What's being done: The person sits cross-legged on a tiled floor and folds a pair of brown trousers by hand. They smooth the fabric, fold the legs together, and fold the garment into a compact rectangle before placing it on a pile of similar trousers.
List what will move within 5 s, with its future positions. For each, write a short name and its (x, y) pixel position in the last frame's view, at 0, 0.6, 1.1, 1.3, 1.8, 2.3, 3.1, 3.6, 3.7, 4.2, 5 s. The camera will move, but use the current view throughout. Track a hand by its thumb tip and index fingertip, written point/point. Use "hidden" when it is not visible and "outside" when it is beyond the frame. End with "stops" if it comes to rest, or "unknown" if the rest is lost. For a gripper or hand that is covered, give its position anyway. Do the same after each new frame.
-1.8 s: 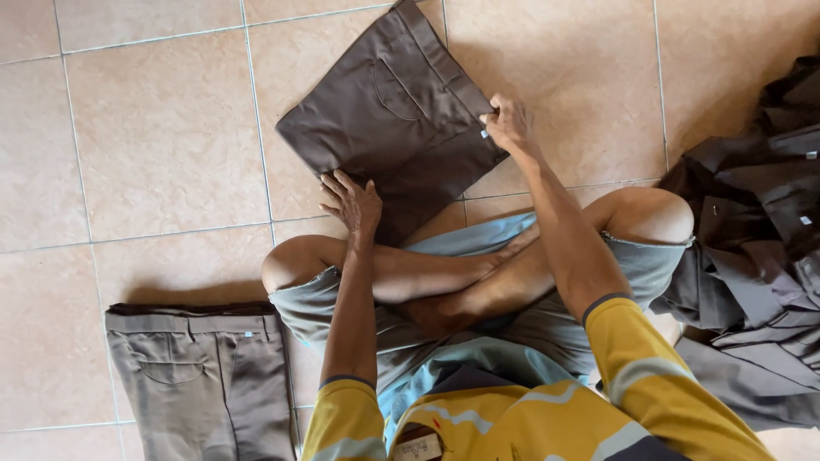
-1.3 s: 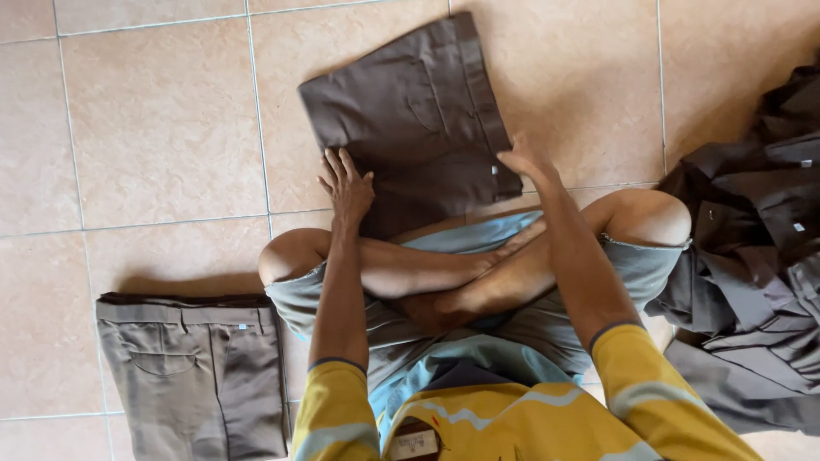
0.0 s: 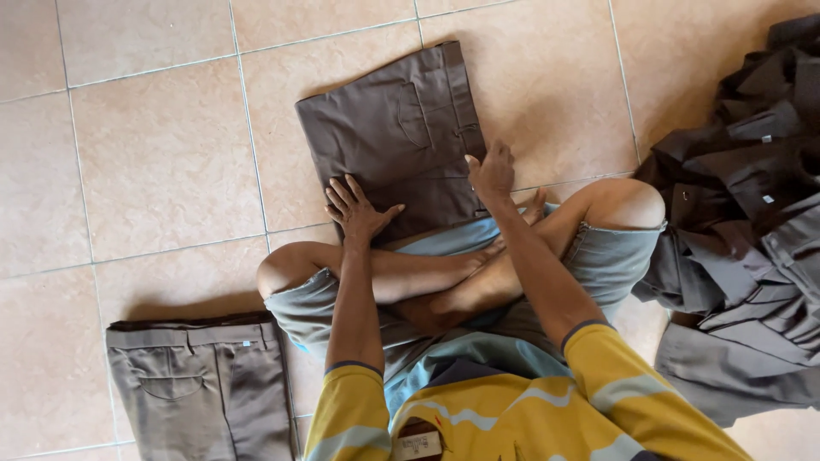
left hand: (407, 206)/(347, 175) (420, 215)/(390, 162) (475, 204)/(462, 170) (475, 203)/(461, 170) (474, 203)/(460, 171) (467, 217)/(464, 182) (388, 194)/(359, 157) (347, 195)/(328, 195) (345, 195)/(329, 192) (376, 185)/(338, 156) (356, 192)/(334, 178)
right hand: (468, 156)/(495, 139) (472, 125)/(484, 115) (466, 89)/(475, 91) (469, 76)/(481, 85) (471, 81)/(483, 88) (440, 175)/(459, 151) (440, 185)/(458, 151) (472, 159)/(498, 134) (475, 165)/(503, 148) (445, 165)/(464, 136) (458, 148)/(490, 130)

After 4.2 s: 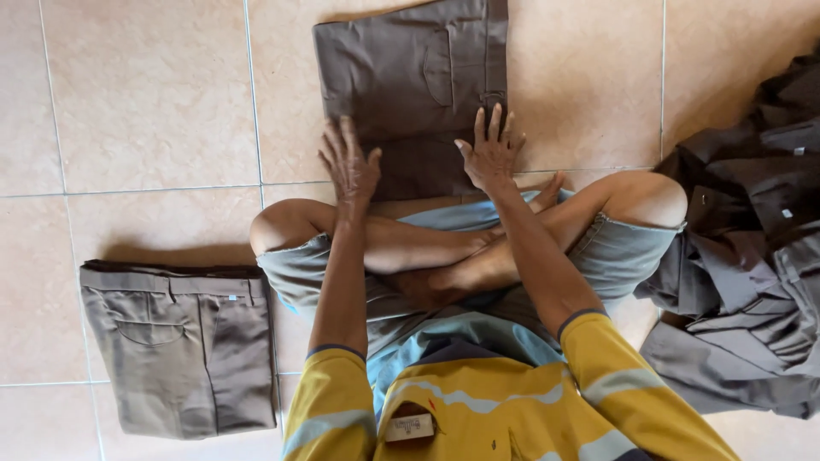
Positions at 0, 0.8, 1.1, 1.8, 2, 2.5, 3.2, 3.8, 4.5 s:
left hand: (381, 153)/(344, 116) (357, 157)/(336, 139) (368, 155)/(367, 135) (395, 167)/(375, 127) (395, 165)/(372, 128) (353, 137)/(316, 130) (356, 148)/(327, 149) (365, 157)/(345, 129) (370, 153)/(362, 129)
right hand: (457, 140)/(481, 111) (473, 124)/(509, 108) (473, 134)/(491, 114) (455, 138)/(476, 110) (455, 137)/(481, 105) (473, 131)/(519, 96) (486, 127)/(509, 110) (483, 128)/(507, 99) (476, 127)/(496, 109)

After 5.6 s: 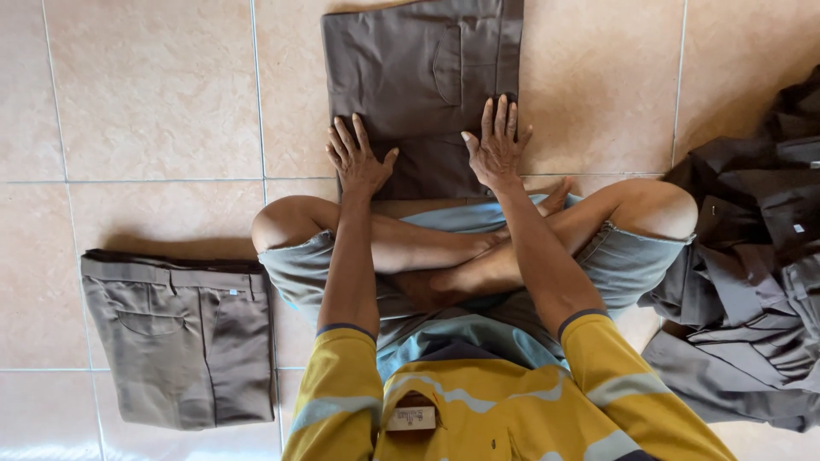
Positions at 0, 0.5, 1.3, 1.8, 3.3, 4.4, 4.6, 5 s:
brown trousers: (424, 100) (424, 100) (424, 100) (424, 100) (428, 99) (127, 260) (89, 342) (111, 393)
left hand: (399, 152)/(355, 116) (416, 158)/(371, 116) (420, 164)/(377, 117) (419, 164)/(377, 118) (361, 122)/(340, 110) (52, 363)/(43, 352) (36, 456)/(45, 455) outside
right hand: (464, 132)/(489, 100) (451, 139)/(475, 102) (433, 149)/(450, 108) (449, 142)/(465, 106) (495, 86)/(507, 78) (162, 164)/(156, 159) (99, 252)/(100, 241) (114, 295)/(100, 274)

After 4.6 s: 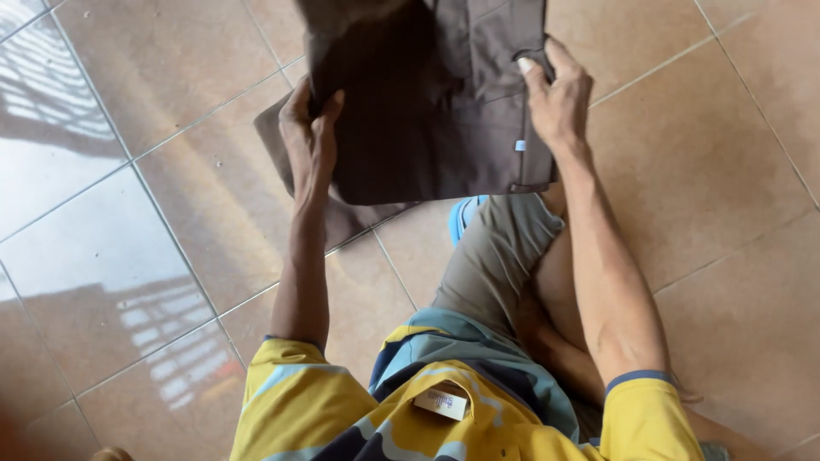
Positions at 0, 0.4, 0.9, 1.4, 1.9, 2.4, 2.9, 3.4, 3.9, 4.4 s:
brown trousers: (433, 83) (322, 96) (348, 115) (646, 249) stops
left hand: (339, 95)/(334, 100) (267, 146)/(269, 152) (303, 181)/(299, 185) (326, 169)/(273, 164) (562, 92)/(523, 41) outside outside outside outside outside
right hand: (526, 58)/(527, 52) (429, 70)/(438, 49) (431, 134)/(442, 113) (449, 120)/(469, 88) (660, 154)/(722, 140) outside outside outside outside outside

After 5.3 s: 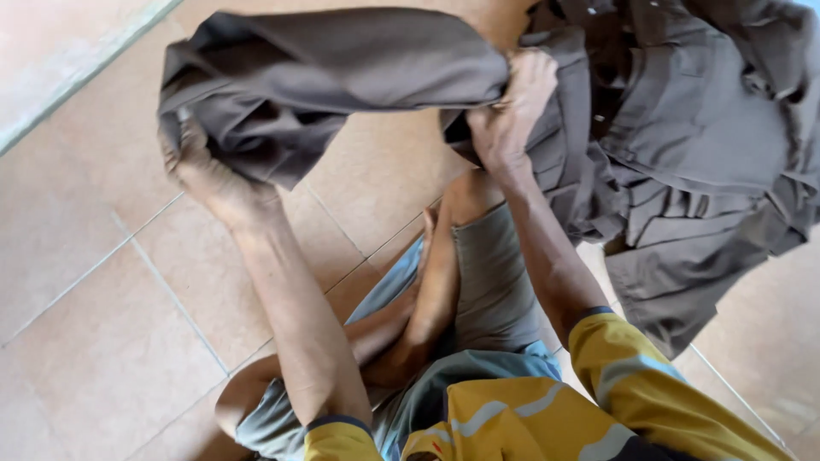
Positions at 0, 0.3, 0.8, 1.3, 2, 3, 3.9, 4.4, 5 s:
brown trousers: (384, 64) (291, 191) (343, 243) (308, 231) (310, 207) (282, 252) (261, 261) (227, 290) (216, 299)
left hand: (194, 108)/(182, 88) (125, 253)/(121, 268) (365, 279)/(303, 282) (287, 268)/(263, 271) (314, 246)/(272, 242) (291, 284)/(272, 281) (356, 271)/(298, 241) (296, 276)/(286, 260) (319, 286)/(284, 260)
right hand: (481, 99)/(501, 69) (345, 195)/(330, 172) (348, 230)/(325, 196) (340, 206)/(346, 185) (355, 236)/(348, 219) (348, 232)/(354, 223) (323, 212)/(330, 205) (302, 287)/(289, 247) (295, 288)/(293, 280)

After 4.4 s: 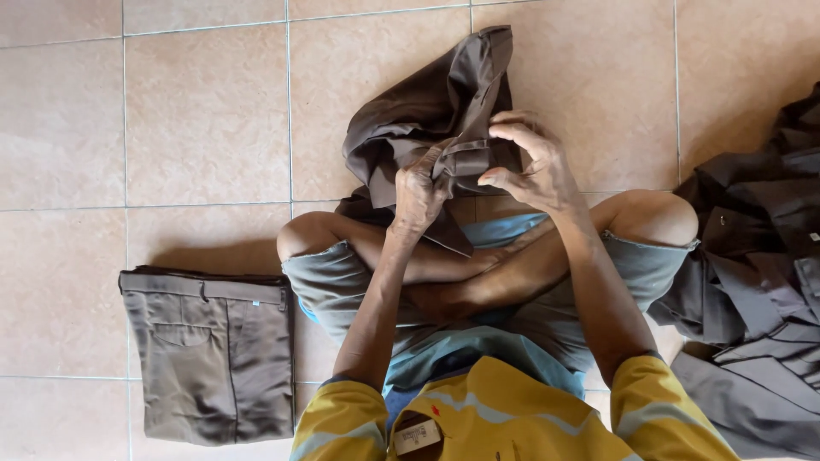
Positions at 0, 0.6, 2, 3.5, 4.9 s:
left hand: (452, 162)/(457, 141) (481, 187)/(469, 140) (474, 122)/(477, 95) (475, 123)/(485, 107) (264, 159)/(256, 172)
right hand: (479, 176)/(489, 131) (464, 172)/(466, 163) (490, 128)/(495, 131) (489, 137)/(491, 129) (549, 135)/(544, 110)

